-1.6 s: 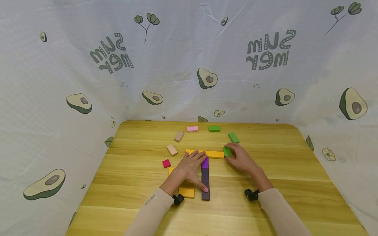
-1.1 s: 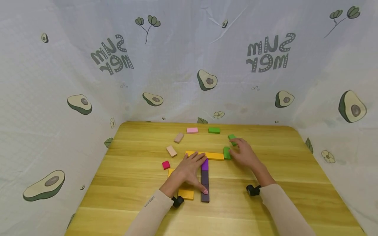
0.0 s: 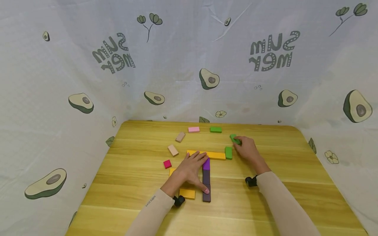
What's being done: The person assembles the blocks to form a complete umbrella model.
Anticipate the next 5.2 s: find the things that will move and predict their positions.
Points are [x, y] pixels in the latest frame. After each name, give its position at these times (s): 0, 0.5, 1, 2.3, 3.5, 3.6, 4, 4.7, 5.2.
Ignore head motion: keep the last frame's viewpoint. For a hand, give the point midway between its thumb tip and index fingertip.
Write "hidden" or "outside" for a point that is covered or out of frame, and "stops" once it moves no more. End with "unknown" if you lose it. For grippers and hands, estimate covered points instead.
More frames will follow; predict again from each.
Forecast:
green block: [235, 139] [235, 140] [229, 139] [221, 140] stops
right hand: [241, 141] [242, 142] [237, 141] [231, 142] [231, 143] [231, 142] [232, 138] [228, 133] [226, 133]

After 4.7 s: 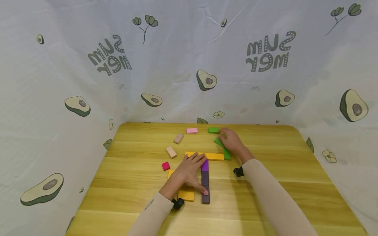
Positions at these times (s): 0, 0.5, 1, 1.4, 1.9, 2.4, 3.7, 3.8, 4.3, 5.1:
green block: [214, 130] [213, 130] [213, 131] [217, 132] [218, 132] [211, 133] [208, 137] stops
right hand: [226, 134] [224, 133] [224, 134] [228, 134] [229, 132] [222, 134] [219, 138] [219, 138] [222, 140] [224, 148]

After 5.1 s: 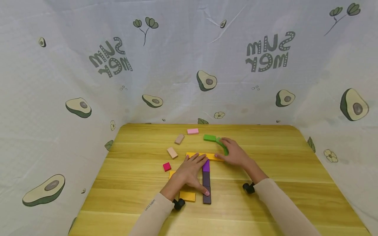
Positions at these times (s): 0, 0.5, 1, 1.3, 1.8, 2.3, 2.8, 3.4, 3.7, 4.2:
natural wood block: [172, 153] [172, 153] [172, 153] [172, 153] [172, 153] [172, 153] [172, 152] [176, 152] [179, 151] [182, 152]

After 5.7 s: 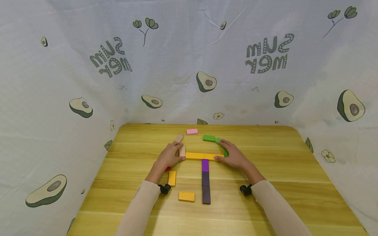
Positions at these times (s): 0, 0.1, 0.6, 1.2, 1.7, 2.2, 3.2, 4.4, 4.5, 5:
natural wood block: [179, 138] [179, 138] [179, 138] [180, 139] [181, 138] [185, 139] stops
left hand: [191, 152] [190, 151] [185, 138] [187, 139] [187, 139] [192, 140] [194, 142] [194, 141] [193, 139] [194, 133]

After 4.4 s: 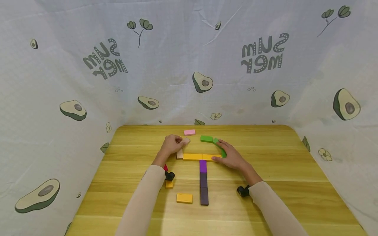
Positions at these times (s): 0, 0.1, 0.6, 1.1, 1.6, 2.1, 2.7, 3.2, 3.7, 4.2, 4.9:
left hand: [191, 141] [191, 139] [191, 134] [192, 136] [190, 135] [191, 135] [196, 135] [199, 136] [199, 137] [199, 138] [204, 138]

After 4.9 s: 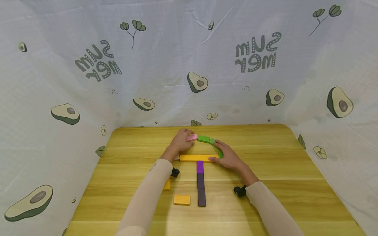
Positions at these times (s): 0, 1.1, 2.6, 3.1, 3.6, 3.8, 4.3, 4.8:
left hand: [201, 139] [202, 140] [182, 147] [185, 161] [189, 178] [191, 182] [195, 191] [196, 200]
right hand: [218, 151] [219, 150] [223, 154] [220, 162] [218, 165] [211, 173] [207, 183] unknown

